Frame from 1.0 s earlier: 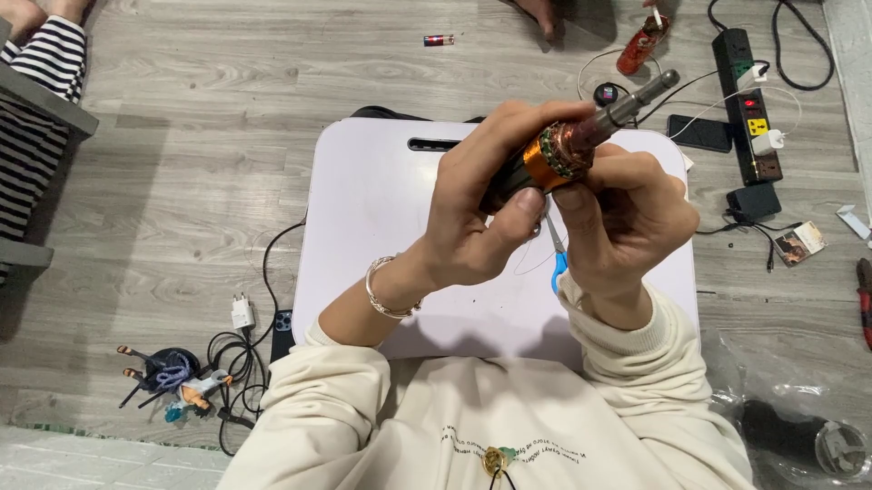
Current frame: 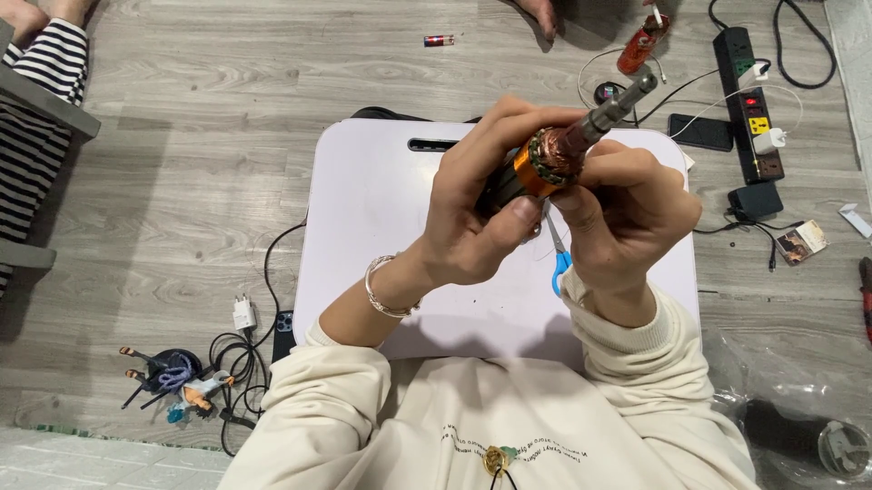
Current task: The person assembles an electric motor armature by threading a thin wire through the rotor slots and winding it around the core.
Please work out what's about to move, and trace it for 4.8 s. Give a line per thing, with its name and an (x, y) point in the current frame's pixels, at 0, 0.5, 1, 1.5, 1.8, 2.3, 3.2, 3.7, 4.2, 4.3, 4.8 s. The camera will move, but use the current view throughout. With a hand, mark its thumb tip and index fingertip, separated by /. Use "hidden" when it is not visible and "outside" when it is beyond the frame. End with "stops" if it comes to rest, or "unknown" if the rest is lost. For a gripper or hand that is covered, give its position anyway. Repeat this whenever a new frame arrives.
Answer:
copper-wound motor armature: (548, 162) (567, 154) (553, 147) (541, 154) (538, 156) (548, 151) (539, 143) (539, 113) (532, 102) (510, 79) (523, 132)
thin copper wire: hidden hidden hidden hidden hidden hidden hidden hidden (571, 129) (555, 118) hidden
left hand: (534, 199)/(573, 118) (523, 171)/(578, 95) (534, 172)/(575, 103) (517, 180)/(557, 114) (515, 179)/(559, 114) (510, 164)/(565, 93) (549, 170)/(569, 92) (549, 133)/(563, 62) (541, 125)/(547, 70) (521, 102)/(524, 50) (535, 153)/(530, 115)
right hand: (566, 189)/(572, 179) (582, 187)/(590, 187) (564, 178)/(573, 175) (552, 179)/(560, 173) (550, 180)/(557, 178) (552, 172)/(563, 173) (537, 171)/(545, 171) (560, 142)/(550, 130) (607, 107)/(595, 104) (586, 126)/(579, 123) (378, 265)/(351, 258)

